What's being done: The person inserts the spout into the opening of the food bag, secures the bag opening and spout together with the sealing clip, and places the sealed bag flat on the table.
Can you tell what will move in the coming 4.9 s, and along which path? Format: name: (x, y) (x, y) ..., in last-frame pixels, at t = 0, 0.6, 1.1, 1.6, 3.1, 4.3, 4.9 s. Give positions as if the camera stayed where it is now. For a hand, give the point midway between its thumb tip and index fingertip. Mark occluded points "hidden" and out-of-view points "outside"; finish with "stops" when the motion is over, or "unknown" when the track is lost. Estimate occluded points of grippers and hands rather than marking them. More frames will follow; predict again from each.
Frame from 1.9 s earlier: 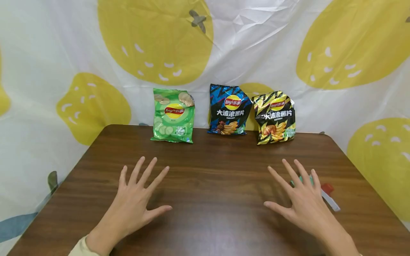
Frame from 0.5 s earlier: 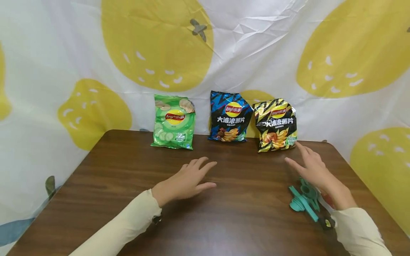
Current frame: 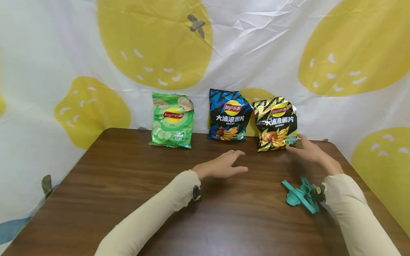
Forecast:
yellow and black chip bag: (276, 124) (275, 124) (280, 130) (282, 136) (223, 178) (215, 189) (216, 188)
teal sealing clip: (299, 196) (299, 196) (299, 196) (299, 196) (299, 196) (284, 197) (251, 191)
teal plastic spout: (293, 199) (293, 199) (293, 199) (293, 199) (293, 199) (280, 201) (252, 200)
left hand: (246, 159) (268, 145) (268, 146) (267, 151) (211, 190) (207, 203) (215, 186)
right hand: (290, 139) (282, 142) (292, 148) (293, 156) (246, 198) (286, 203) (260, 195)

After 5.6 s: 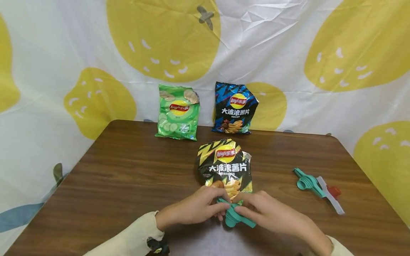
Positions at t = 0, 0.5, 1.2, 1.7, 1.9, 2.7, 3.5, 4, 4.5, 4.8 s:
yellow and black chip bag: (225, 173) (225, 173) (225, 173) (225, 173) (225, 173) (231, 168) (232, 162) (233, 166) (234, 172) (232, 173)
teal sealing clip: (236, 214) (230, 202) (236, 202) (232, 215) (231, 216) stops
teal plastic spout: (231, 220) (228, 210) (236, 198) (242, 191) (245, 186) (249, 173) (257, 150) (253, 151) (250, 154) (251, 154)
left hand: (231, 203) (229, 193) (229, 200) (222, 212) (220, 212) (214, 154) (212, 145) (245, 144) (244, 154) (243, 153)
right hand: (234, 204) (234, 197) (243, 188) (248, 181) (250, 175) (249, 159) (254, 146) (250, 150) (249, 148) (246, 154)

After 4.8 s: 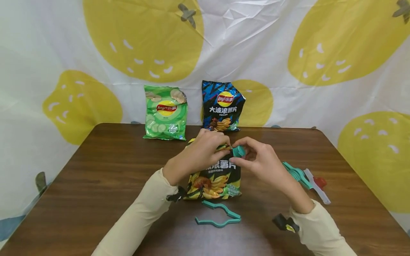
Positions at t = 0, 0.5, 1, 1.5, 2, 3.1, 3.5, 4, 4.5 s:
yellow and black chip bag: (215, 171) (219, 170) (225, 172) (222, 172) (218, 172) (216, 172) (218, 174) (222, 176) (223, 177)
teal sealing clip: (219, 215) (219, 215) (219, 215) (219, 215) (219, 215) (231, 205) (247, 167) (232, 155) (229, 150)
teal plastic spout: (238, 151) (239, 148) (239, 146) (237, 149) (226, 146) (222, 143) (223, 143) (228, 146) (228, 144)
left hand: (231, 151) (228, 141) (231, 145) (234, 151) (227, 146) stops
right hand: (234, 151) (235, 149) (236, 144) (235, 139) (234, 153) (237, 212) (251, 178) (241, 163) (238, 156)

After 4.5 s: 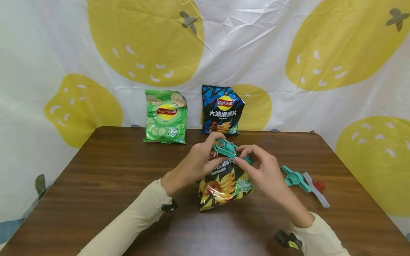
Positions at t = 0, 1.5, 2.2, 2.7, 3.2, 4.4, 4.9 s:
yellow and black chip bag: (223, 179) (220, 179) (217, 182) (217, 184) (219, 190) (221, 198) (220, 200)
teal sealing clip: (229, 152) (231, 155) (230, 160) (230, 161) (230, 163) (230, 166) (229, 166)
teal plastic spout: (228, 146) (236, 151) (239, 162) (239, 162) (240, 164) (241, 167) (240, 169)
left hand: (227, 147) (225, 147) (229, 153) (227, 155) (227, 156) (227, 163) (227, 163)
right hand: (238, 158) (240, 153) (229, 160) (228, 161) stops

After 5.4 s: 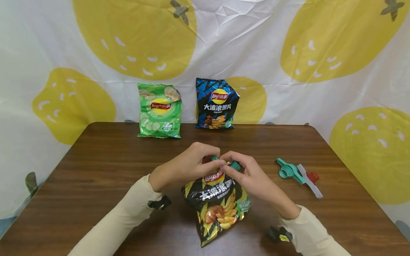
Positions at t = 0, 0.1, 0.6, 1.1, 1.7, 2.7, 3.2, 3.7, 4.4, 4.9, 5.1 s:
yellow and black chip bag: (216, 200) (217, 200) (219, 201) (220, 197) (219, 176) (252, 135) (256, 129) (256, 130) (260, 136) stops
teal sealing clip: (224, 165) (224, 165) (225, 167) (231, 168) (234, 154) (268, 120) (271, 115) (269, 117) (272, 122) stops
teal plastic spout: (235, 166) (235, 166) (236, 167) (238, 166) (242, 153) (274, 118) (275, 113) (273, 115) (276, 119) stops
left hand: (220, 163) (220, 163) (215, 170) (214, 176) (216, 156) (210, 156) (208, 166) (207, 167) (206, 164) (202, 124) (200, 121)
right hand: (220, 163) (221, 163) (222, 165) (235, 165) (232, 173) (262, 140) (265, 132) (267, 134) (278, 138) (236, 122) (232, 118)

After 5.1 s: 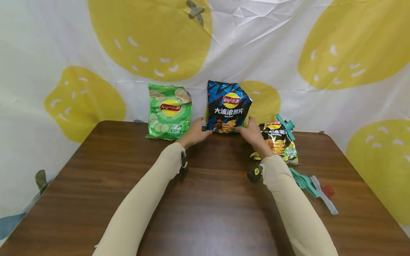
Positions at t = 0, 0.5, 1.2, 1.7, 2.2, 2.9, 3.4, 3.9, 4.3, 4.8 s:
blue and black chip bag: (227, 108) (221, 110) (220, 116) (219, 130) (225, 150) (224, 160) stops
teal sealing clip with spout: (303, 182) (303, 182) (303, 182) (303, 182) (303, 182) (303, 182) (303, 183) (291, 179) (272, 175) (234, 197)
left hand: (210, 125) (210, 125) (208, 132) (205, 149) (209, 170) (209, 177) (209, 176) (207, 177) (200, 175) (227, 191)
right hand: (243, 122) (235, 127) (237, 130) (238, 145) (248, 167) (282, 162) (293, 175) (280, 168) (262, 167) (225, 193)

